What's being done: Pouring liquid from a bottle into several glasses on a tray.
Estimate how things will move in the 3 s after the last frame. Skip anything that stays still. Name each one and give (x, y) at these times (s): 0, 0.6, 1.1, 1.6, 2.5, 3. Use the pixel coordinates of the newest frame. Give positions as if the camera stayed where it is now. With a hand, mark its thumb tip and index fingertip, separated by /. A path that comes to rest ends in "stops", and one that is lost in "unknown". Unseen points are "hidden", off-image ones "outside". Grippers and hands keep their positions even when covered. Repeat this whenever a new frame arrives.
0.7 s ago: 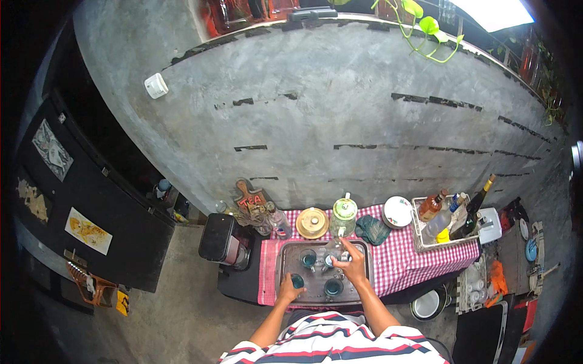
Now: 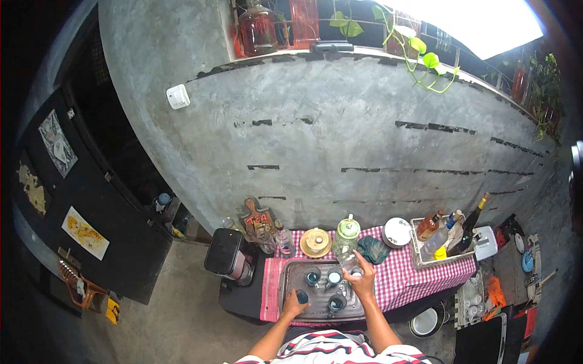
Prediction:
clear drinking glass: (350, 263) (350, 268) (332, 281) (308, 296) (291, 286) (283, 287)
left hand: (310, 305)/(295, 291) (314, 305)/(297, 287) (312, 303)/(293, 275) (315, 304)/(311, 284) (300, 290)/(293, 279) (294, 290)/(285, 280)
right hand: (343, 271)/(355, 252) (351, 269)/(355, 260) (340, 274)/(334, 278) (316, 289)/(315, 295) (305, 251)/(304, 252) (285, 235)/(291, 225)

